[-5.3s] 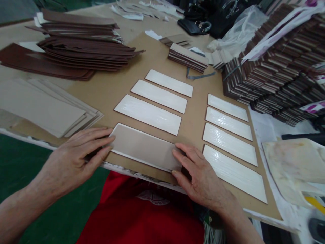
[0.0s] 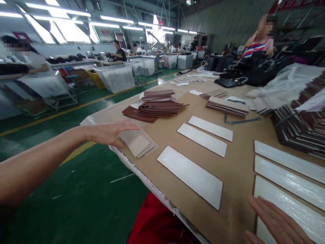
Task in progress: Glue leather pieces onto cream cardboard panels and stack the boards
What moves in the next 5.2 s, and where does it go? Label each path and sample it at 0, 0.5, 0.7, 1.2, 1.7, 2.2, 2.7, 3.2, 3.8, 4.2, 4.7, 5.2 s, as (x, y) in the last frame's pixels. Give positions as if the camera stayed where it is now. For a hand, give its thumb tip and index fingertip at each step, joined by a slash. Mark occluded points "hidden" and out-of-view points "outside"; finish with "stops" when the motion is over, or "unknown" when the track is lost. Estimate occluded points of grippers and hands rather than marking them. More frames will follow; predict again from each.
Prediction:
beige rectangular sheet: (133, 141) (134, 141) (133, 139) (173, 177) (233, 162) (201, 179) (196, 181) (194, 180) (189, 178) (186, 177) stops
left hand: (125, 142)/(141, 127) (126, 140)/(140, 134) (122, 139)/(137, 132) (161, 175)/(179, 161) (157, 160)/(172, 140) (161, 166)/(177, 149) (162, 166)/(174, 146) (164, 163)/(174, 148) (163, 162)/(172, 157) (163, 161)/(171, 157) (162, 158)/(171, 156) (167, 165)/(175, 164)

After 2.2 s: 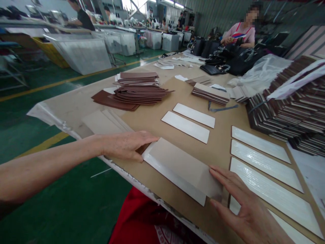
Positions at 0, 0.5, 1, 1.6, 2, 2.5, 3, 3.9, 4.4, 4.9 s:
beige rectangular sheet: (185, 166) (180, 168) (178, 168) (174, 167) (171, 166) (170, 165) (171, 166) (174, 174) (176, 192) (215, 95)
white glue-coated panel: (172, 175) (172, 175) (172, 175) (172, 175) (172, 175) (172, 175) (172, 175) (178, 179) (182, 199) (216, 96)
left hand: (143, 159)/(162, 139) (145, 158)/(158, 136) (146, 155)/(158, 138) (146, 153)/(156, 147) (146, 153)/(155, 147) (145, 149)/(155, 147) (151, 157)/(159, 155) (143, 184)/(162, 165) unknown
right hand: (216, 195)/(210, 170) (209, 191)/(202, 168) (203, 191)/(198, 169) (201, 193)/(195, 170) (198, 198)/(195, 173) (199, 199)/(194, 175) (182, 205)/(188, 174) (189, 236)/(195, 183) (213, 216)/(203, 206) (242, 108)/(235, 103)

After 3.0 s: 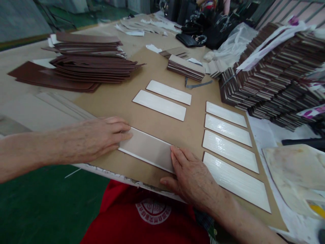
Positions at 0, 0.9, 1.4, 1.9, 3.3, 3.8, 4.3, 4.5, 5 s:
beige rectangular sheet: (147, 148) (152, 155) (154, 173) (190, 65) (187, 64) (189, 65) (189, 61) stops
white glue-coated panel: (146, 150) (153, 160) (156, 178) (190, 66) (187, 65) (188, 67) hidden hidden hidden
left hand: (122, 143)/(133, 139) (119, 173)/(137, 149) unknown
right hand: (161, 181)/(166, 152) (168, 203)/(172, 159) (188, 182)/(180, 176) (215, 79)/(209, 75) (195, 68)/(200, 68) (202, 60)/(200, 65) (201, 71)/(202, 71) (194, 93)/(193, 89) (181, 123)/(183, 109)

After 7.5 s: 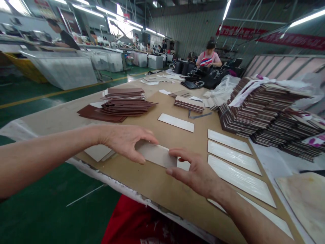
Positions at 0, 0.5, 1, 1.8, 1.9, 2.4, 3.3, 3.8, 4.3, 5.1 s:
beige rectangular sheet: (156, 155) (161, 147) (168, 154) (174, 155) (173, 157) (169, 158) (168, 159) (165, 158) (163, 158) (162, 157)
left hand: (143, 160)/(158, 146) (140, 142)/(150, 141) (135, 141)/(151, 135) (139, 154)/(151, 139) (139, 153)/(151, 137) (139, 155)/(149, 137) (139, 153)/(149, 143) (139, 153)/(148, 145) (139, 153)/(147, 145) (142, 153)/(152, 153)
right hand: (167, 169)/(166, 156) (182, 157)/(177, 155) (199, 169)/(191, 159) (197, 170)/(195, 154) (195, 170)/(192, 155) (191, 168)/(187, 154) (188, 168)/(185, 156) (186, 172)/(183, 158) (185, 173)/(182, 159) (176, 181)/(175, 161)

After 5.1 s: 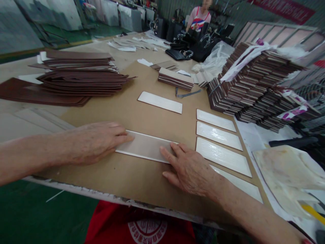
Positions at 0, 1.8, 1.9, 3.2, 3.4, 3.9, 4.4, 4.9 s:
beige rectangular sheet: (146, 146) (169, 131) (177, 88) (177, 75) stops
white glue-coated panel: (146, 149) (170, 133) (178, 89) hidden hidden hidden hidden hidden
beige rectangular sheet: (18, 127) (18, 127) (18, 127) (18, 127) (18, 127) (18, 127) (18, 127) (51, 140)
white glue-coated panel: (160, 102) (160, 102) (160, 102) (160, 102) (164, 103) (151, 140) (148, 153) (142, 157)
left hand: (118, 146)/(133, 143) (107, 125)/(138, 124) (142, 81)/(156, 83) (159, 96)/(161, 81) (147, 107)/(154, 95) (123, 142)/(141, 121) (73, 133)/(85, 111) (22, 150)/(58, 132)
right hand: (163, 173)/(162, 149) (202, 144)/(191, 135) (200, 97)/(193, 93) (182, 92)/(183, 87) (176, 114)/(176, 105) (174, 156)/(171, 136) (179, 168)/(172, 150) (178, 172)/(167, 159)

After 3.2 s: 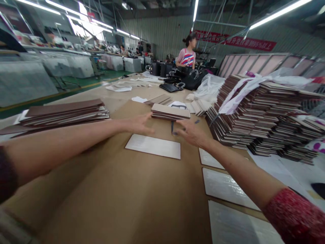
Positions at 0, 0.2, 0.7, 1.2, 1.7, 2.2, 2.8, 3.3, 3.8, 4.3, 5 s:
white glue-coated panel: (153, 146) (156, 147) (134, 227) outside outside stops
left hand: (149, 139)/(152, 120) (135, 158)/(145, 138) outside/(121, 190) outside/(17, 209) outside outside outside outside/(84, 223) outside/(100, 212) outside/(98, 211) outside/(97, 218)
right hand: (177, 130)/(177, 123) (172, 161)/(172, 147) outside/(167, 211) outside outside outside unknown

